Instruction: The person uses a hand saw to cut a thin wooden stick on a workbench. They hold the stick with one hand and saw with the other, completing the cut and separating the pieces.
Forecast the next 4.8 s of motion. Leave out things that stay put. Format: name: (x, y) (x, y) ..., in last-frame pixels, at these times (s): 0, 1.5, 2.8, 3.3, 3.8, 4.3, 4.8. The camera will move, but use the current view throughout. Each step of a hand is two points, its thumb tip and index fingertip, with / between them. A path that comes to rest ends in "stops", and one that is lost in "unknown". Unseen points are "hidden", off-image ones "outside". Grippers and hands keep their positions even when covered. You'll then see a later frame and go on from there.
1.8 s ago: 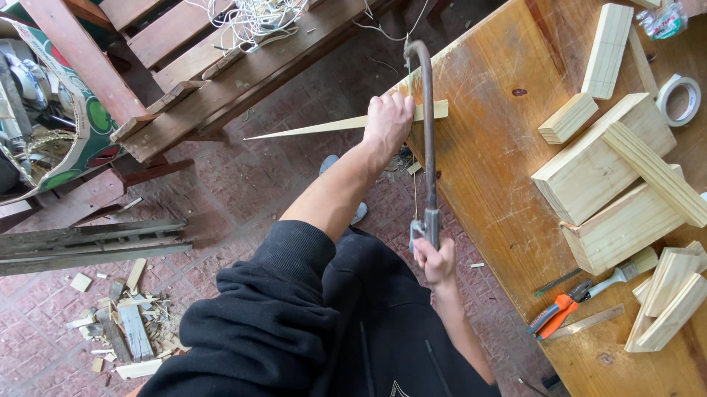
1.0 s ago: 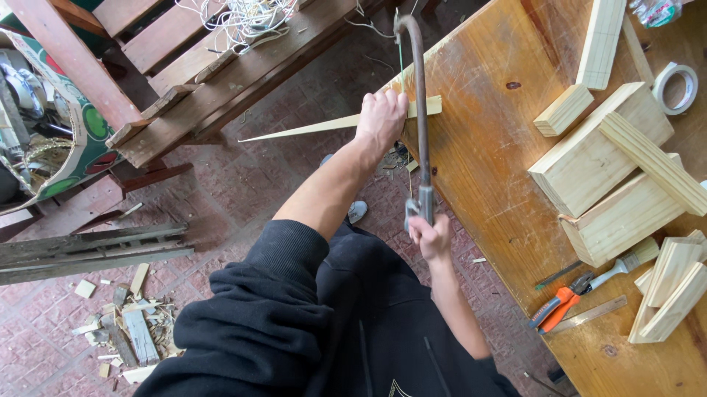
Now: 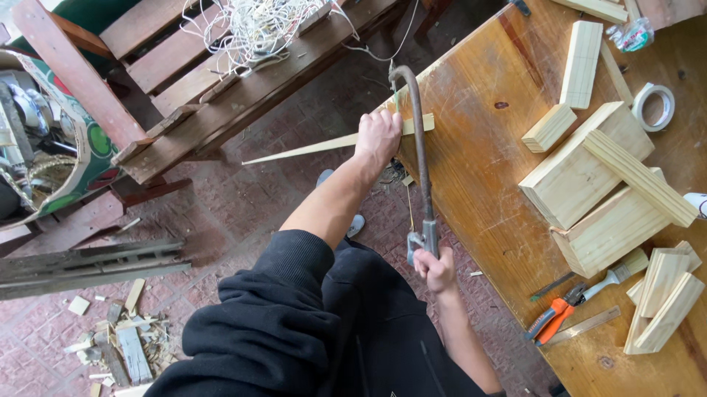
metal-framed hacksaw: (421, 163) (416, 151) (419, 158) (419, 151) (422, 114) (422, 148) (424, 168)
right hand: (413, 250)/(422, 274) (406, 237)/(413, 262) (406, 247)/(413, 269) (404, 242)/(409, 267) (405, 201)/(409, 224) (408, 233)/(415, 251) (408, 254)/(414, 277)

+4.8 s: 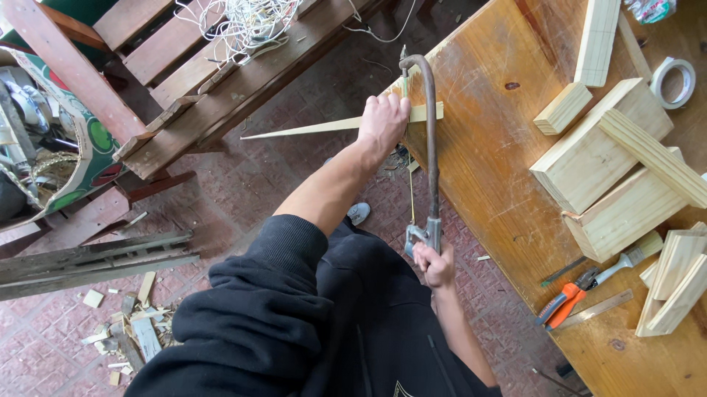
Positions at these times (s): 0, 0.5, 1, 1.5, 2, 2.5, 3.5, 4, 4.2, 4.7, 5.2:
tapered wooden stick: (345, 125) (331, 132) (380, 123) (347, 126) (314, 122) (342, 115) (359, 72) (326, 67) (321, 74) (345, 118) (417, 178)
metal-framed hacksaw: (430, 158) (430, 109) (503, 77) (485, 106) (475, 104) (468, 101) stops
left hand: (400, 111)/(399, 112) (383, 129)/(378, 111) (379, 141)/(373, 122) (353, 153)/(350, 119) (373, 140)/(369, 111) (400, 139)/(398, 107) (397, 98)/(413, 74) (383, 104)/(390, 84) (377, 121)/(386, 94) (389, 149)/(391, 129) (450, 214)/(448, 192)
right hand: (416, 246)/(423, 269) (421, 198)/(425, 220) (469, 207)/(471, 237) (477, 176)/(490, 194) (449, 195)/(472, 192) (442, 111)/(491, 80) (448, 123)/(469, 84) (433, 137)/(445, 98) (427, 144)/(437, 108) (444, 142)/(445, 126) (481, 226)/(499, 212)

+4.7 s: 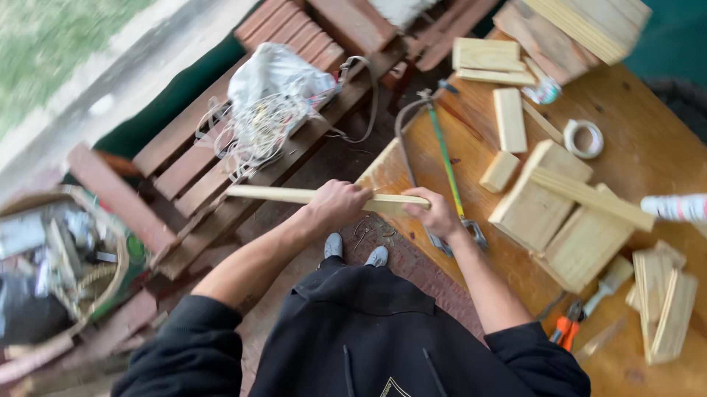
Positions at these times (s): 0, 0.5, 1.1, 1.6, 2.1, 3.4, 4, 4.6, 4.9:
tapered wooden stick: (326, 198) (387, 236) (428, 245) (457, 257) (455, 253) (351, 216) (347, 199) (334, 201) (335, 200)
loose hacksaw blade: (550, 305) (550, 305) (550, 305) (530, 290) (586, 300) (406, 195) (392, 184) (383, 176) (387, 187)
left hand: (363, 217)/(362, 201) (420, 261)/(416, 243) (447, 277)/(446, 260) (471, 279)/(464, 261) (473, 273)/(465, 256) (378, 216)/(369, 209) (371, 198)/(366, 186) (369, 189)/(363, 181) (367, 183)/(365, 181)
right hand: (402, 205)/(403, 193) (448, 267)/(460, 253) (470, 302)/(481, 291) (523, 303)/(526, 313) (546, 330)/(538, 331) (430, 260)/(427, 239) (404, 234)/(402, 228) (397, 218)/(395, 242) (401, 231)/(399, 254)

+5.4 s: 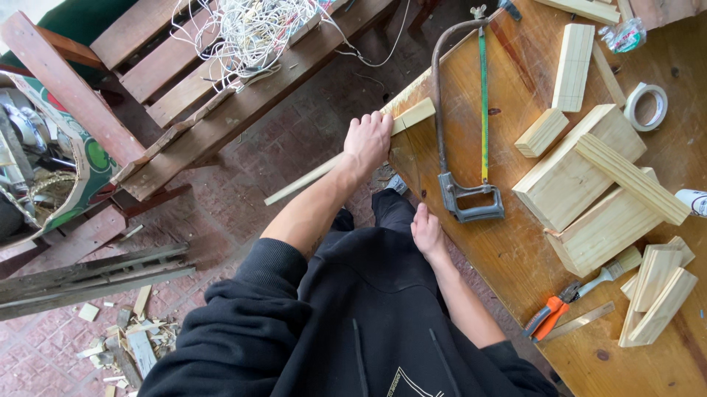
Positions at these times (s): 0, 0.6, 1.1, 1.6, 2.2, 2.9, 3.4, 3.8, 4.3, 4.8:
tapered wooden stick: (346, 156) (338, 142) (337, 141) (339, 142) (339, 140) (339, 139) (340, 135) (339, 140) stops
loose hacksaw blade: (412, 154) (401, 151) (398, 124) (402, 143) (404, 152) (403, 143) (404, 162) (406, 168) (402, 133) (401, 139)
right hand: (423, 205)/(413, 231) (409, 202)/(400, 226) (404, 173)/(393, 201) (408, 194)/(398, 225) (408, 205)/(398, 228) (409, 197)/(400, 223) (410, 215)/(401, 243) (412, 218)/(406, 246) (408, 185)/(397, 211) (404, 189)/(394, 213)

